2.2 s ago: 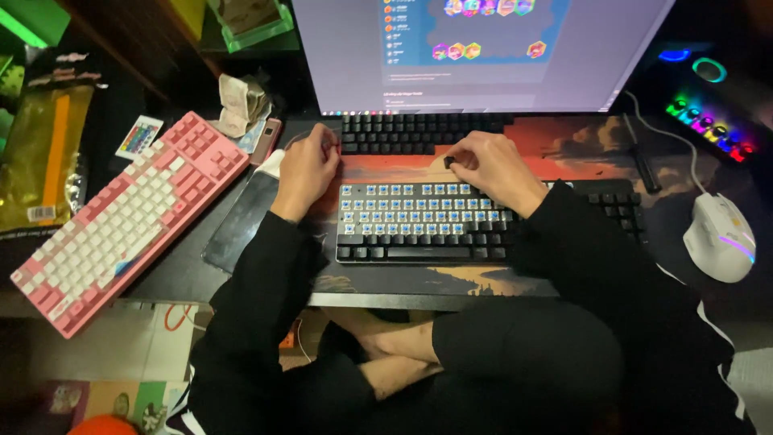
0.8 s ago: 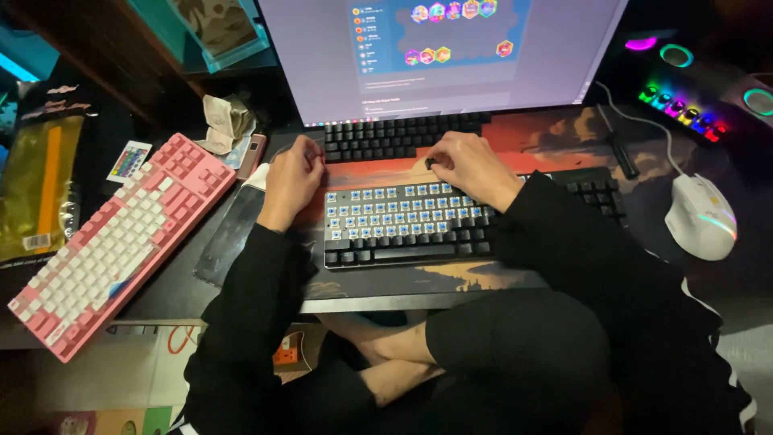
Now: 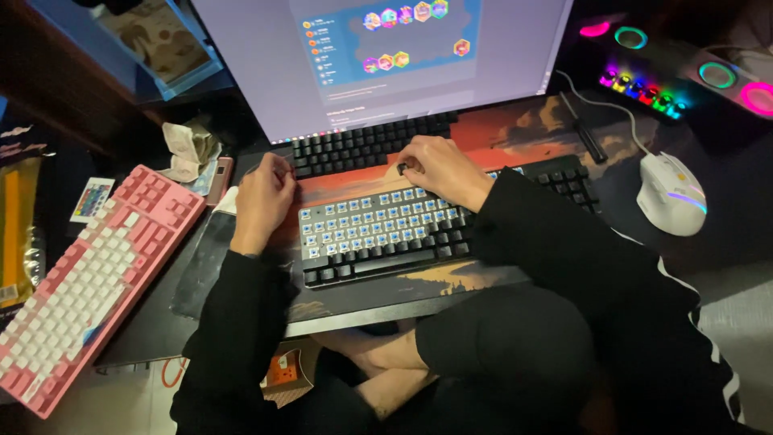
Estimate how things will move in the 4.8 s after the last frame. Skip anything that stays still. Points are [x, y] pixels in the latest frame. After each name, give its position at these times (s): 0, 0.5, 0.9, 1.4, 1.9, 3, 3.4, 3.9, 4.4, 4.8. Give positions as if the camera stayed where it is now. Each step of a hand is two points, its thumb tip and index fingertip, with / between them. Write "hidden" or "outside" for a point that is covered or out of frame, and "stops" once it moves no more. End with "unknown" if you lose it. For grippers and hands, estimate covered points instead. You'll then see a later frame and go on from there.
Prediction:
right hand: [408, 174]/[404, 163] [408, 172]/[403, 162] [410, 176]/[405, 165] [409, 178]/[401, 168] [409, 179]/[402, 168] [404, 175]/[400, 164] [404, 175]/[400, 165] [403, 171]/[401, 162] [445, 246]/[436, 232] [451, 235]/[443, 229]

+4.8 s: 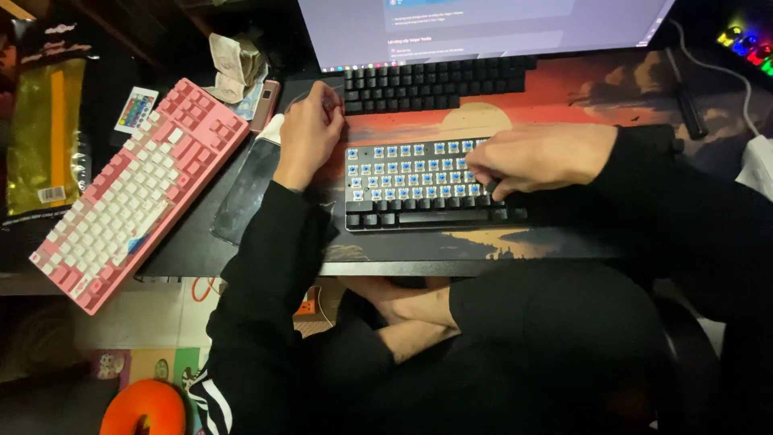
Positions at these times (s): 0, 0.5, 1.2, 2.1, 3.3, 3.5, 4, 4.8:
black keycap: [487, 185] [486, 106] [470, 112] [471, 108] [469, 101] stops
black keycap: hidden hidden hidden hidden [502, 162] [501, 105] [484, 101] [481, 99]
right hand: [506, 190]/[500, 182] [493, 116]/[492, 94] [481, 118]/[479, 104] [477, 111]/[476, 95] [515, 170]/[505, 155] [504, 117]/[503, 91] [490, 108]/[486, 94] [489, 107]/[488, 89]

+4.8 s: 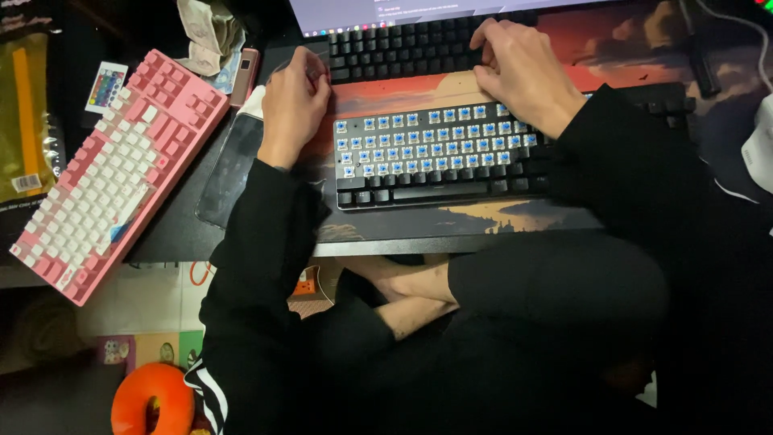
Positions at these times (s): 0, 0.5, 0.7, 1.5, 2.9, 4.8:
white wired gaming mouse: [761, 145] [761, 145] [761, 145] [761, 145] outside outside
left hand: [321, 80]/[317, 71] [322, 77]/[319, 65] [330, 72]/[324, 63] [315, 76]/[311, 69] [435, 363]/[419, 348] unknown
right hand: [484, 68]/[481, 47] [493, 60]/[495, 47] [645, 44]/[639, 26] outside [726, 124]/[752, 85] [740, 134]/outside

